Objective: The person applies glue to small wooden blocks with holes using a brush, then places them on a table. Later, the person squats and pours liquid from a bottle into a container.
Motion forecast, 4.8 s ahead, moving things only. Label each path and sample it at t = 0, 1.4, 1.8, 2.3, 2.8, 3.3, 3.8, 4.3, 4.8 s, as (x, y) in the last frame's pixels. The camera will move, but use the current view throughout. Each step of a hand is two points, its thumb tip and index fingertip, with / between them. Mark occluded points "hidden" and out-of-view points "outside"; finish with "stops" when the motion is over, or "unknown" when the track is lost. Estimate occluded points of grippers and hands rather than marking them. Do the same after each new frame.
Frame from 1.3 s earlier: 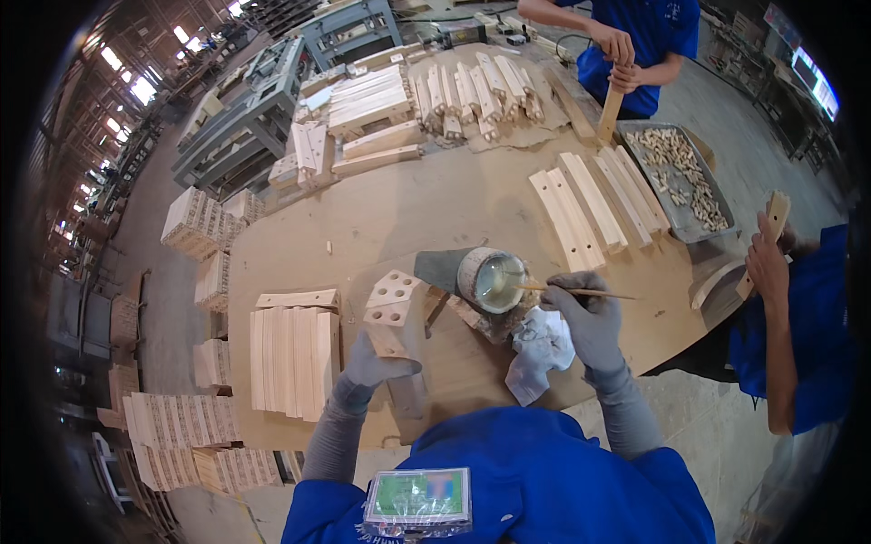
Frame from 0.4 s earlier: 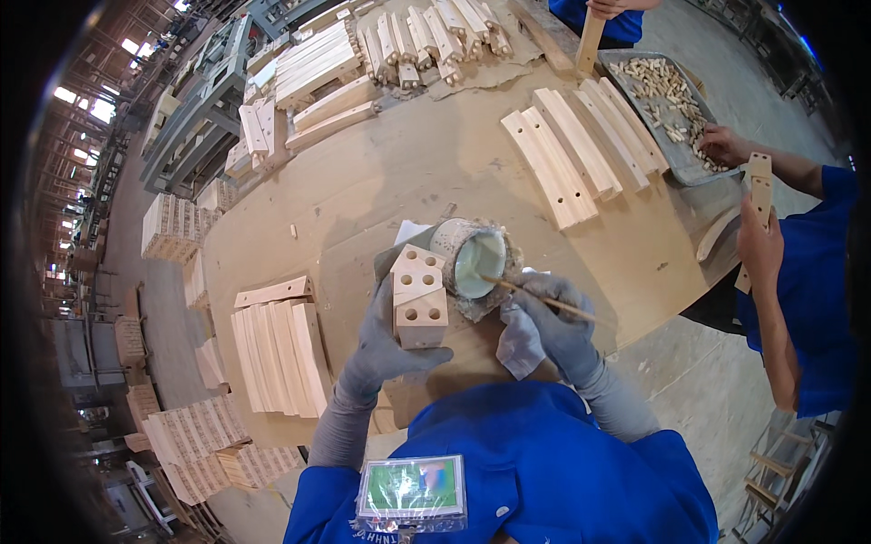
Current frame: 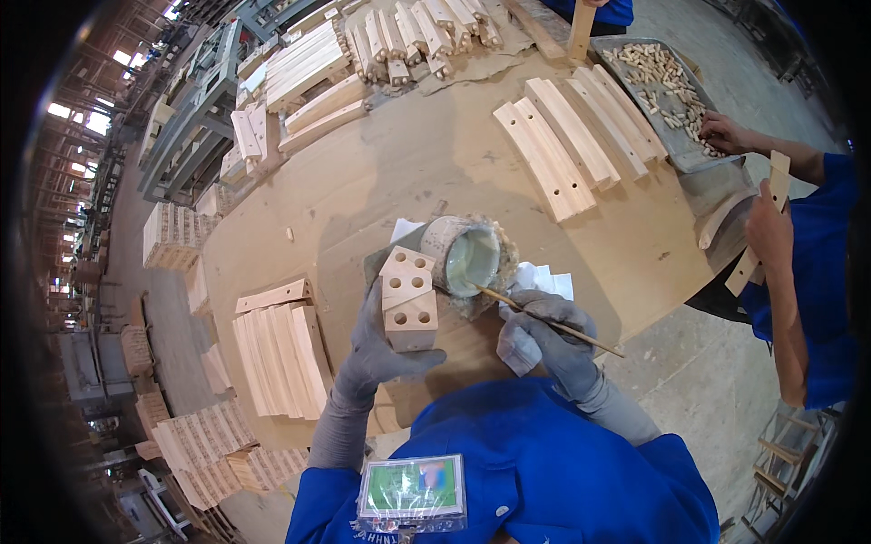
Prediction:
bunch of drilled wooden pieces: (410, 305) (417, 359) (420, 355) (426, 362) (422, 365) (425, 372) (422, 374) (421, 371) (379, 323)
thin glue brush stick: (548, 321) (497, 322) (515, 323) (483, 328) (495, 302) (481, 296) (490, 291) (499, 288) (551, 261)
left hand: (438, 358)/(403, 275) (441, 408)/(395, 322) (440, 404)/(387, 320) (445, 409)/(401, 325) (442, 411)/(396, 327) (447, 421)/(401, 332) (443, 422)/(400, 335) (441, 421)/(403, 332) (411, 377)/(383, 295)
right hand: (529, 322)/(526, 303) (451, 381)/(456, 360) (467, 372)/(473, 342) (435, 380)/(444, 355) (453, 331)/(463, 310) (427, 339)/(441, 324) (457, 322)/(462, 302) (455, 350)/(454, 322) (520, 266)/(523, 255)

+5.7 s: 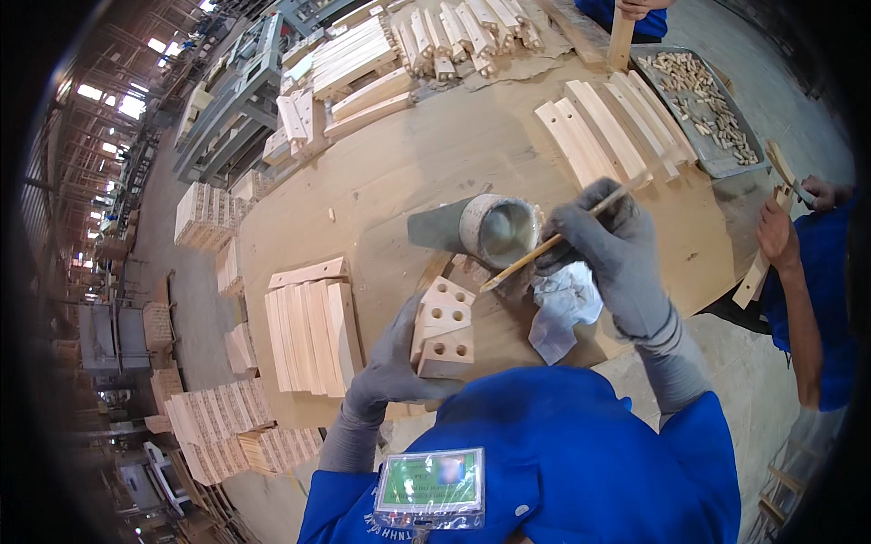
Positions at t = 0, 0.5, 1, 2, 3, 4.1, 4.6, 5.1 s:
bunch of drilled wooden pieces: (442, 333) (457, 355) (459, 356) (467, 354) (398, 302) (613, 128) stops
thin glue brush stick: (561, 237) (562, 249) (569, 247) (557, 239) hidden (632, 142) (621, 285) (619, 343)
flat stained wooden paddle: (431, 271) (431, 271) (431, 271) (431, 271) (431, 271) (431, 271) (429, 279) (411, 322)
left hand: (458, 388)/(429, 295) (470, 415)/(446, 317) (472, 416)/(446, 319) (475, 412)/(456, 314) (349, 321)/(371, 228) (446, 348)/(442, 311) (423, 301)/(405, 285) (424, 336)/(434, 337)
right hand: (563, 214)/(564, 217) (512, 288)/(519, 277) (515, 291)/(525, 283) (521, 263)/(527, 250) (611, 283)/(594, 251) (621, 129)/(636, 104) (599, 283)/(606, 258) (589, 339)/(595, 320)

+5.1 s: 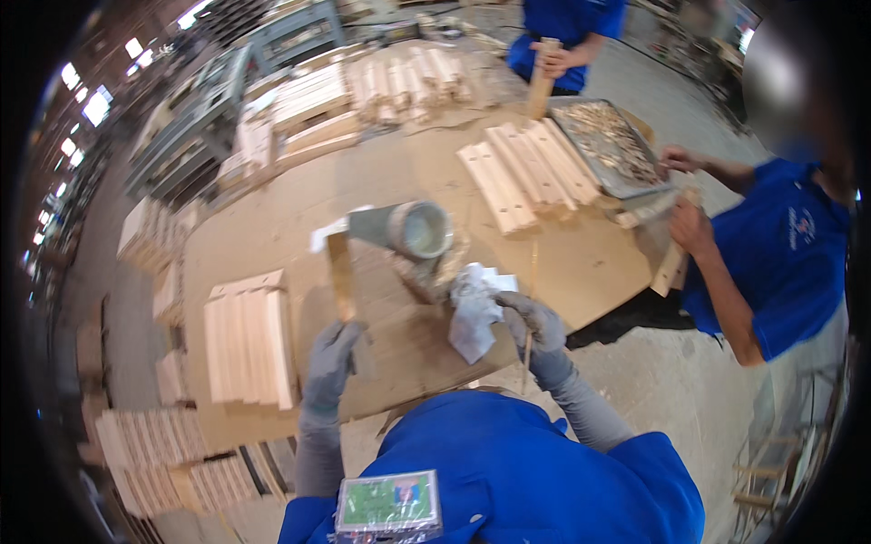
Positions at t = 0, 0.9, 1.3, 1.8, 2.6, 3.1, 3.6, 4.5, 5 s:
thin glue brush stick: (529, 320) (465, 342) (516, 341) (544, 328) (506, 344) (577, 311) (619, 298) (403, 278) (503, 211)
glue pot with green handle: (414, 230) (414, 230) (414, 230) (414, 230) (414, 230) (414, 230) (419, 227) (332, 227) (268, 188)
flat stained wooden paddle: (344, 292) (431, 329) (476, 311) (513, 290) (436, 306) (537, 281) (579, 289) (434, 280) (458, 225)
small white flat scrap: (327, 235) (382, 333) (395, 353) (347, 299) (370, 235) stops
left hand: (353, 328)/(363, 332) (388, 362)/(398, 356) (379, 382)/(354, 370) (343, 322)/(342, 322) (431, 317)/(443, 316) (447, 314)/(461, 314) (405, 222)/(399, 200) (312, 131)/(345, 154) (211, 167)/(239, 136)
right hand: (501, 319)/(505, 300) (457, 353)/(442, 319) (493, 354)/(492, 316) (516, 336)/(528, 298) (476, 337)/(471, 319) (559, 286)/(557, 265) (592, 285)/(599, 275) (458, 286)/(420, 303) (439, 252)/(429, 196)

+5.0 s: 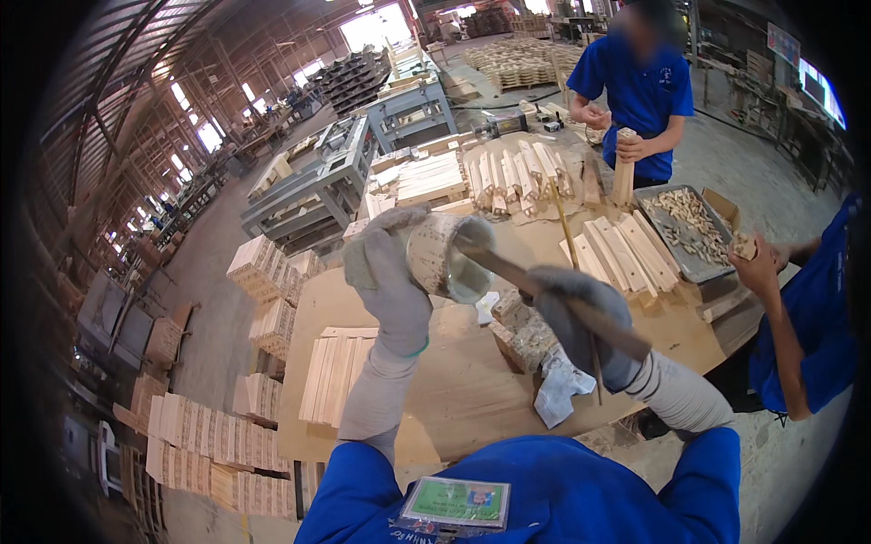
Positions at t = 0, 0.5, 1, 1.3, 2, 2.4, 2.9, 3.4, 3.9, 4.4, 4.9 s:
thin glue brush stick: (578, 286) (477, 299) (437, 359) (447, 388) (505, 256) (486, 280) (524, 255) (590, 263) (477, 340) (593, 253) (612, 283)
glue pot with green handle: (445, 256) (454, 274) (451, 294) (448, 297) (462, 267) (465, 235) (461, 230) (457, 219) (456, 255) (475, 241) (481, 235)
flat stained wooden paddle: (551, 296) (497, 356) (492, 373) (497, 385) (542, 345) (522, 331) (548, 308) (561, 317) (509, 310) (577, 308) (580, 282)
left hand: (388, 233)/(407, 216) (446, 235)/(448, 213) (483, 199)/(496, 246) (508, 218)/(502, 255) (499, 199)/(500, 195) (476, 168)/(493, 142) (484, 164)/(490, 141) (449, 149)/(466, 139) (475, 170)/(489, 160) (486, 168)/(496, 152) (417, 169)/(450, 170)
right hand: (537, 311)/(534, 274) (501, 352)/(473, 329) (508, 396)/(490, 374) (520, 409)/(505, 382) (534, 362)/(516, 334) (534, 355)/(497, 339) (562, 326)/(523, 320) (548, 344)/(525, 323) (551, 350)/(522, 330) (574, 334)/(561, 315) (578, 311)/(571, 283)

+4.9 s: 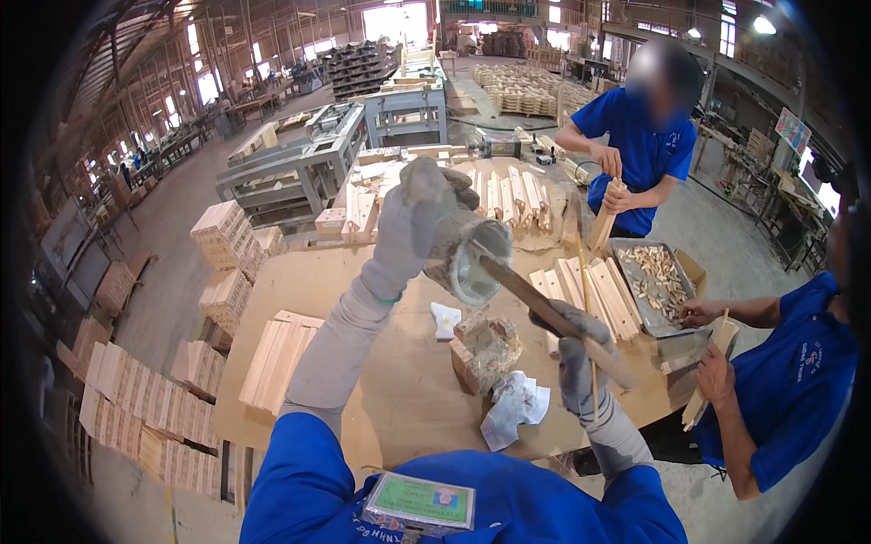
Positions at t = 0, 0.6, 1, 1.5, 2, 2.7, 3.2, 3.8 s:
thin glue brush stick: (589, 326) (559, 362) (607, 387) (607, 401) (534, 409) (567, 347) (572, 371) (571, 374)
glue pot with green handle: (470, 254) (445, 267) (468, 305) (484, 336) (485, 325) stops
flat stained wooden paddle: (558, 320) (523, 383) (573, 341) (573, 359) (482, 344) (464, 366) (398, 344) hidden
left hand: (428, 174)/(456, 183) (388, 209)/(423, 219) (428, 253)/(452, 260) (467, 293)/(455, 286) (489, 346)/(501, 331) (454, 390)/(460, 404) (394, 357)/(397, 357) (449, 336)/(449, 320)
right hand: (551, 347)/(550, 319) (531, 406)/(513, 395) (602, 351)/(592, 334) (605, 367)/(590, 353) (521, 378)/(526, 356) (557, 353)/(560, 350) (574, 369)/(576, 365) (577, 373)/(577, 370)

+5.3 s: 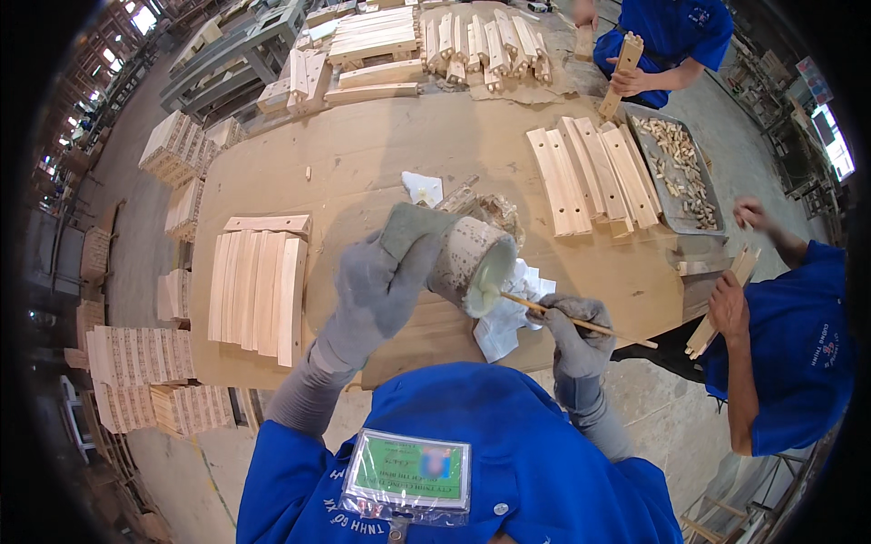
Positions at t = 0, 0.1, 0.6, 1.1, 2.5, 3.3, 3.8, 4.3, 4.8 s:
thin glue brush stick: (572, 321) (547, 324) (555, 342) (570, 329) (594, 323) (644, 355) (463, 329) (314, 336) (324, 331)
glue pot with green handle: (467, 261) (464, 257) (459, 261) (462, 269) (478, 223) (469, 219) stops
bunch of pale wooden rails: (284, 298) (284, 298) (284, 298) (284, 298) (284, 298) (284, 298) (296, 284) (295, 285) (306, 270)
left hand: (427, 245)/(430, 237) (428, 246)/(431, 236) (418, 253)/(420, 237) (417, 256)/(420, 239) (442, 202)/(449, 201) (344, 314)/(284, 301) (315, 332)/(267, 342) (337, 350)/(283, 337) (342, 307)/(300, 267)
right hand: (547, 320)/(556, 311) (547, 328)/(557, 322) (532, 333)/(547, 332) (539, 328)/(552, 320) (578, 323)/(578, 322) (616, 311)/(617, 296) (467, 353)/(458, 344) (309, 336)/(293, 325) (313, 325)/(308, 310)

